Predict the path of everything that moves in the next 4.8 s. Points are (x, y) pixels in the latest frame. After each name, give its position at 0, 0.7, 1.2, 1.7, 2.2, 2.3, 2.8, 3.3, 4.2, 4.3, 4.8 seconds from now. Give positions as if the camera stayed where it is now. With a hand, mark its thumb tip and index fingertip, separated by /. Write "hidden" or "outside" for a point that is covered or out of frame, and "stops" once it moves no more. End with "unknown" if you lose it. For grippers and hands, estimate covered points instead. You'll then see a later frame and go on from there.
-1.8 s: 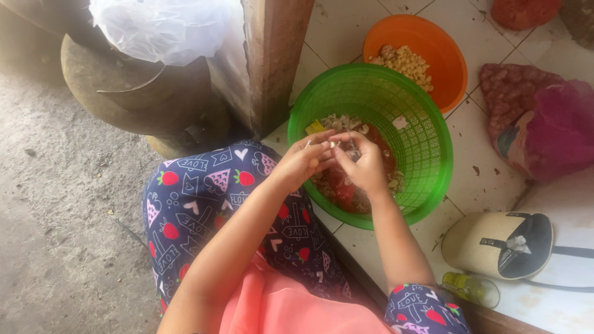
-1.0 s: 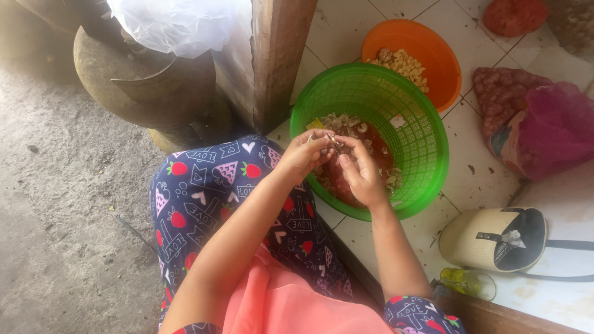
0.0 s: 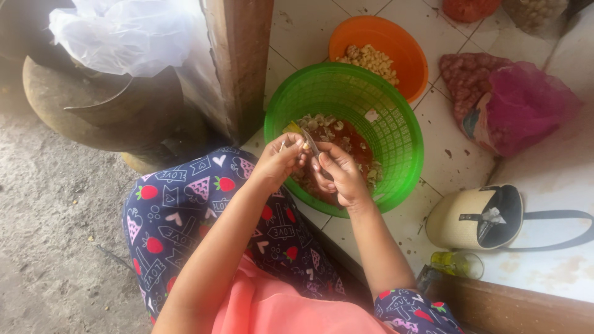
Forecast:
small paring knife: (315, 149) (317, 150) (324, 150) (316, 154) (317, 154) (317, 154) (322, 149) (319, 149) (331, 146) (332, 145) (351, 144)
small garlic clove: (306, 145) (307, 143) (305, 143) (309, 145) (309, 145) (310, 145) (309, 145) (307, 142) (317, 153) (316, 151) (313, 150)
left hand: (301, 140)/(303, 143) (310, 148)/(308, 144) (307, 148)/(310, 138) (311, 149)/(308, 146) (310, 150)/(309, 146) (310, 150)/(309, 146) (309, 148)/(311, 142) (307, 146)/(307, 139) (310, 151)/(315, 145) (309, 151)/(315, 142) (307, 147)/(308, 148)
right hand: (323, 155)/(312, 147) (324, 157)/(317, 149) (328, 156)/(324, 145) (321, 162)/(316, 149) (323, 164)/(316, 151) (323, 162)/(316, 151) (329, 158)/(321, 147) (323, 158)/(317, 145) (339, 152)/(330, 142) (341, 149)/(334, 141) (336, 149)/(342, 149)

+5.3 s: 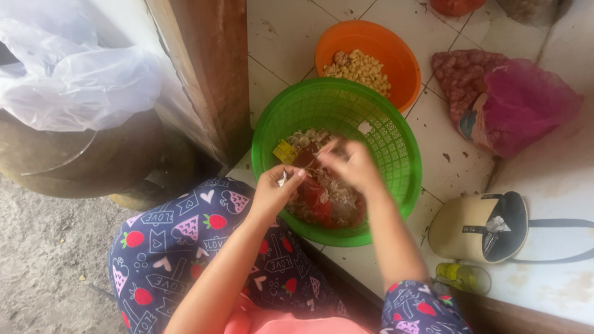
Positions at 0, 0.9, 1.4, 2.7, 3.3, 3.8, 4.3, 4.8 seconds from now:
small paring knife: (338, 148) (301, 169) (294, 172) (278, 131) hidden hidden (262, 194) (273, 213)
large garlic clove: (282, 180) (284, 165) (281, 164) (238, 141) (232, 139) (226, 168) (217, 170) (208, 172)
left hand: (302, 173)/(302, 178) (281, 169)/(283, 148) (281, 163)/(280, 160) (217, 129)/(241, 152) (215, 129)/(238, 147) (209, 156)/(229, 180) (115, 221)/(118, 214) (161, 199)/(155, 202)
right hand: (323, 157)/(324, 155) (285, 177)/(282, 157) (282, 181)/(280, 167) (260, 153)/(264, 137) (295, 174)/(300, 150) (274, 172)/(276, 156) (253, 209)/(255, 185) (266, 221)/(261, 210)

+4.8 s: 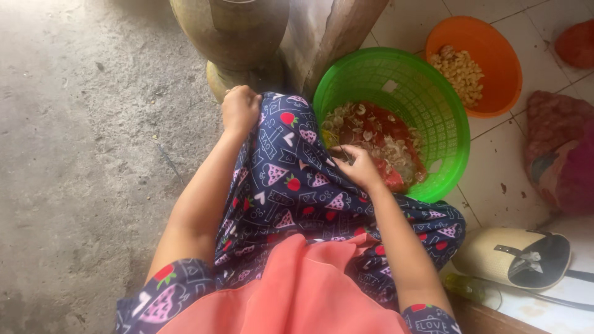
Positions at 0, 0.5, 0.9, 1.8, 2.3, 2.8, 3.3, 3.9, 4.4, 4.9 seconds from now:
green plastic basket: (392, 125) (392, 125) (392, 125) (392, 125) (392, 125) (392, 125) (392, 125) (399, 123) (408, 122) (388, 132)
small paring knife: (340, 155) (384, 152) (362, 149) (355, 131) (371, 111) (360, 119) (352, 121) (473, 168) (474, 176) (466, 172)
large garlic clove: (316, 86) (307, 86) (351, 142) (334, 120) (329, 109) (338, 110) (332, 111) hidden hidden hidden
left hand: (259, 96)/(253, 97) (309, 99)/(317, 74) (350, 142)/(356, 131) (330, 113)/(327, 105) (324, 111)/(332, 99) (338, 107)/(341, 104) (340, 115)/(348, 103) (347, 149)/(351, 145) (326, 186)/(334, 191) (320, 183)/(323, 181)
right hand: (332, 158)/(330, 148) (372, 145)/(380, 135) (350, 149)/(357, 139) (342, 129)/(348, 129) (355, 113)/(359, 114) (352, 123)/(350, 116) (348, 126)/(348, 115) (448, 168)/(472, 170) (456, 174)/(459, 178) (445, 177)/(446, 179)

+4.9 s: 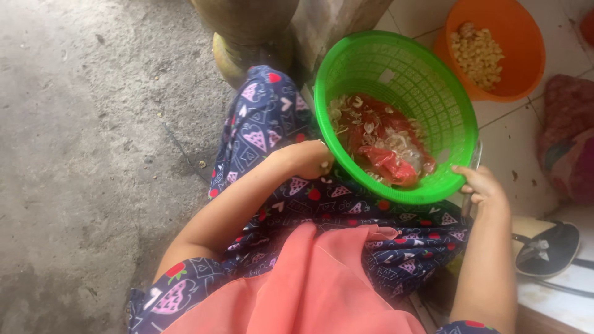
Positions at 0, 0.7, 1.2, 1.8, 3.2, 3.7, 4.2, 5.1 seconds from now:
green plastic basket: (396, 118) (404, 106) (396, 101) (390, 109) (393, 112) stops
small paring knife: (476, 162) (469, 149) (462, 143) (460, 148) (360, 129) (352, 123) (344, 120) (352, 122)
large garlic clove: hidden hidden hidden hidden (349, 118) (339, 108) (334, 110) (342, 117)
left hand: (325, 171)/(327, 169) (252, 171)/(247, 172) (225, 128)/(227, 124) (245, 123)/(243, 123) (350, 124)/(356, 115) (340, 112)/(346, 103) (335, 110)/(338, 107) (345, 121)/(346, 116)
right hand: (454, 167)/(454, 169) (449, 157)/(452, 157) (444, 152)/(446, 149) (440, 156)/(449, 148) (361, 138)/(357, 124) (353, 136)/(354, 117) (343, 130)/(346, 111) (353, 131)/(356, 111)

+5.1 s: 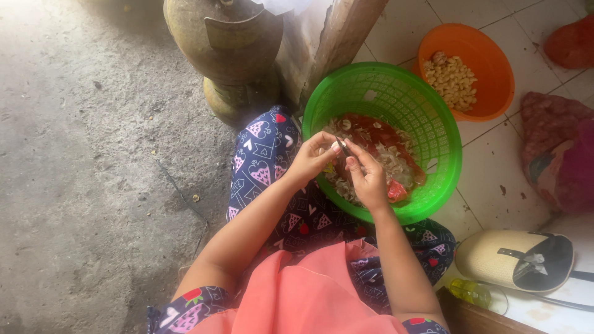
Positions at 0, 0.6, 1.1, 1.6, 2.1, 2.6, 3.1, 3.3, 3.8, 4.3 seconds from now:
small paring knife: (345, 150) (346, 152) (344, 153) (345, 151) (353, 159) (353, 152) (390, 143) (376, 143) (357, 152) (347, 157)
large garlic clove: (335, 146) (338, 145) (339, 149) (340, 151) (343, 152) (343, 151) (348, 159) (347, 157) (341, 150) (343, 152)
left hand: (339, 148)/(339, 144) (338, 149)/(338, 150) (340, 150)/(340, 148) (341, 152)/(339, 152) (342, 155)/(346, 153) (339, 144)/(345, 145) (348, 166)/(354, 149) (347, 162)/(352, 141) (345, 157)/(338, 139) (344, 160)/(343, 146)
right hand: (347, 158)/(348, 139) (348, 160)/(349, 143) (347, 158)/(347, 152) (349, 158)/(349, 154) (356, 156)/(355, 157) (361, 155)/(359, 159) (395, 145)/(389, 145) (381, 151)/(373, 141) (363, 161)/(360, 150) (350, 166)/(348, 151)

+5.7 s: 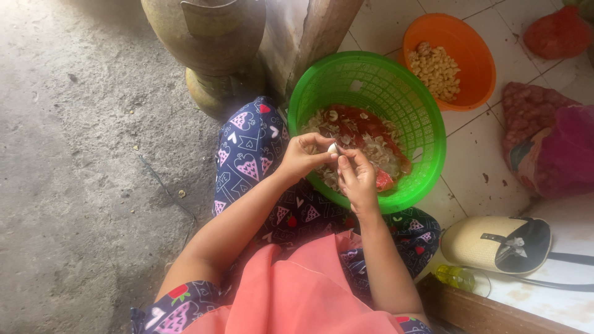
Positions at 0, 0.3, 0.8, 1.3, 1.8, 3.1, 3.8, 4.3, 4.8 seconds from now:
small paring knife: (340, 150) (345, 153) (347, 158) (349, 159) (344, 155) (351, 156) (350, 154) (351, 159) (389, 160)
right hand: (341, 158)/(336, 152) (352, 158)/(344, 153) (355, 160)/(349, 154) (357, 165)/(349, 160) (348, 165)/(344, 150) (356, 160)/(349, 155) (357, 160)/(353, 160) (356, 163)/(351, 160) (379, 151)/(370, 155)

